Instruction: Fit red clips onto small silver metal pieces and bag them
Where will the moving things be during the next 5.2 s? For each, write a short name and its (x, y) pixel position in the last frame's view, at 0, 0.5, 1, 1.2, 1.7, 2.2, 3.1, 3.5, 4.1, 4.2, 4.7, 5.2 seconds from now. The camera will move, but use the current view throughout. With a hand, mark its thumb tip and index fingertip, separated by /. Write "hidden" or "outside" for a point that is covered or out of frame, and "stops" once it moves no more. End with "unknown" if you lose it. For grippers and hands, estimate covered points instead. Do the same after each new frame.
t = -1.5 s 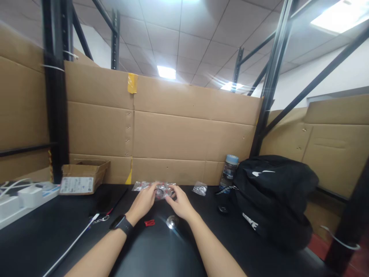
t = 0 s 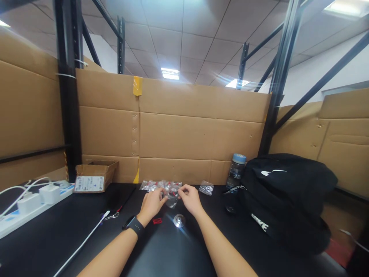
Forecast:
small clear plastic bag: (172, 197) (173, 195) (174, 194) (174, 194) (171, 191) (174, 185) (203, 190) hidden hidden hidden hidden hidden
left hand: (166, 198)/(166, 196) (167, 200)/(167, 195) (168, 200)/(168, 200) (169, 199)/(169, 196) (167, 190)/(168, 191) (169, 188)/(168, 185) (162, 192)/(166, 188) (158, 196)/(161, 193) (158, 198)/(162, 195) (159, 198)/(163, 196) (161, 199)/(164, 197) (172, 199)/(175, 198)
right hand: (179, 190)/(178, 193) (178, 193)/(176, 195) (181, 188)/(179, 189) (179, 190)/(177, 191) (178, 194)/(178, 187) (183, 184)/(185, 181) (189, 191)/(187, 190) (172, 196)/(170, 191) (184, 199)/(182, 194) (185, 201)/(184, 193) (185, 193)/(184, 194) (185, 188)/(183, 190)

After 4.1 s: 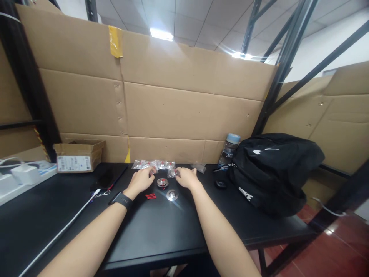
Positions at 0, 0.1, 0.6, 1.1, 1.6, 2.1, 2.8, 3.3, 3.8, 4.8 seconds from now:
small clear plastic bag: (172, 173) (174, 173) (175, 171) (175, 174) (174, 174) (175, 173) (168, 168) (169, 170) (168, 166) (166, 168)
left hand: (152, 176)/(156, 173) (152, 176)/(156, 174) (155, 177)/(158, 175) (165, 177)/(169, 176) (169, 183)/(171, 180) (168, 186)/(171, 181) (164, 165)/(162, 161) (166, 173)/(165, 172) (164, 171)/(164, 167) (163, 172)/(161, 156)
right hand: (177, 176)/(176, 172) (179, 178)/(177, 171) (178, 170)/(178, 172) (178, 166)/(176, 168) (180, 164)/(177, 169) (180, 163)/(177, 168) (174, 162)/(174, 159) (172, 167)/(177, 157) (173, 167)/(178, 159) (170, 172)/(171, 158)

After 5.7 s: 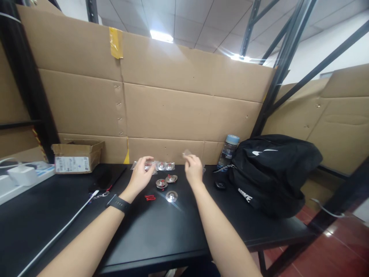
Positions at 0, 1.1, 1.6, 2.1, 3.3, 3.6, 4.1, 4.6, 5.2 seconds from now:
small clear plastic bag: (187, 155) (196, 163) (197, 162) hidden hidden hidden hidden hidden hidden
small clear plastic bag: hidden hidden hidden (148, 170) (173, 169) (169, 170) (165, 172) (161, 164) (164, 165)
left hand: (154, 165)/(154, 160) (152, 170)/(156, 167) (152, 177)/(154, 168) (146, 167)/(150, 161) (165, 177)/(164, 176) (163, 168)/(164, 169) (163, 175)/(165, 163) (159, 167)/(160, 163) (158, 166)/(154, 166)
right hand: (188, 163)/(183, 160) (194, 172)/(193, 172) (192, 168)/(191, 167) (184, 168)/(182, 167) (182, 160)/(180, 161) (176, 162)/(174, 162) (171, 168)/(177, 162) (165, 182)/(158, 170) (168, 172)/(166, 173)

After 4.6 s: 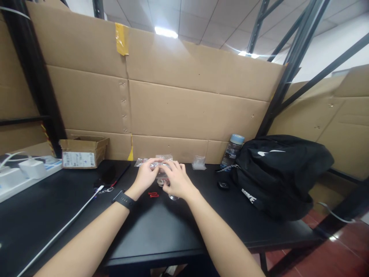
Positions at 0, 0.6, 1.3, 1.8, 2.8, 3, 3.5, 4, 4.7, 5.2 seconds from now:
small clear plastic bag: (164, 162) (167, 162) (198, 163) (200, 160) hidden hidden hidden hidden hidden hidden
left hand: (162, 165)/(163, 160) (161, 164)/(157, 163) (150, 166)/(151, 163) (160, 169)/(165, 161) (165, 168)/(168, 162) (165, 165)/(168, 160) (163, 162)/(166, 163) (166, 162)/(167, 161) (167, 177)/(168, 170) (167, 166)/(166, 161)
right hand: (168, 179)/(161, 167) (171, 170)/(169, 171) (196, 172)/(194, 166) (190, 169)/(187, 166) (187, 169)/(183, 165) (186, 169)/(183, 165) (186, 169)/(182, 165) (175, 165)/(175, 158) (178, 161)/(178, 162) (180, 160)/(181, 159)

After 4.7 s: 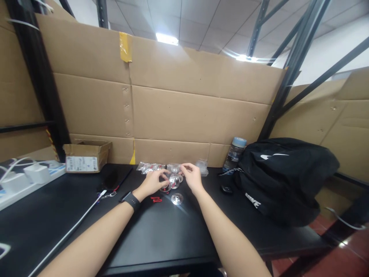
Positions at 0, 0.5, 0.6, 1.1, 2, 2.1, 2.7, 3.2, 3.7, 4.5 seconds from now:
small clear plastic bag: (174, 175) (174, 169) (174, 170) (171, 170) (200, 167) (200, 166) (200, 166) hidden hidden hidden
left hand: (169, 182)/(171, 175) (169, 170)/(168, 165) (171, 173)/(170, 172) (169, 175)/(167, 159) (154, 172)/(158, 167) (153, 174)/(158, 168) (149, 176)/(152, 167) (151, 168)/(153, 167) (168, 170)/(169, 169) (166, 170)/(166, 170)
right hand: (181, 166)/(180, 167) (183, 164)/(183, 163) (183, 165)/(184, 163) (181, 173)/(177, 167) (201, 174)/(198, 170) (198, 174)/(197, 170) (198, 173)/(198, 171) (193, 169)/(191, 167) (173, 177)/(173, 167) (175, 173)/(175, 172)

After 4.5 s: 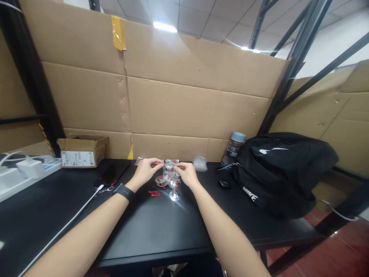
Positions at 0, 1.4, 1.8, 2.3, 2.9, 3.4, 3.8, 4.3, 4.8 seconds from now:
small clear plastic bag: (168, 170) (175, 174) (167, 161) (199, 163) hidden hidden hidden hidden hidden
clear bag holding a silver disc: (172, 163) (172, 163) (172, 163) (172, 163) (172, 163) (172, 163) (172, 163) (180, 165) (183, 163)
left hand: (164, 165)/(164, 164) (171, 174)/(175, 167) (167, 163)/(167, 159) (155, 164)/(156, 159) (136, 164)/(120, 155) (131, 164)/(117, 159) (130, 164)/(118, 159) (133, 166)/(126, 161) (134, 166)/(128, 159)
right hand: (174, 168)/(173, 167) (181, 159)/(184, 152) (167, 178)/(164, 162) (205, 162)/(202, 161) (194, 165)/(193, 165) (181, 168)/(177, 167) (178, 168)/(177, 166) (184, 170)/(181, 164) (188, 162)/(184, 160)

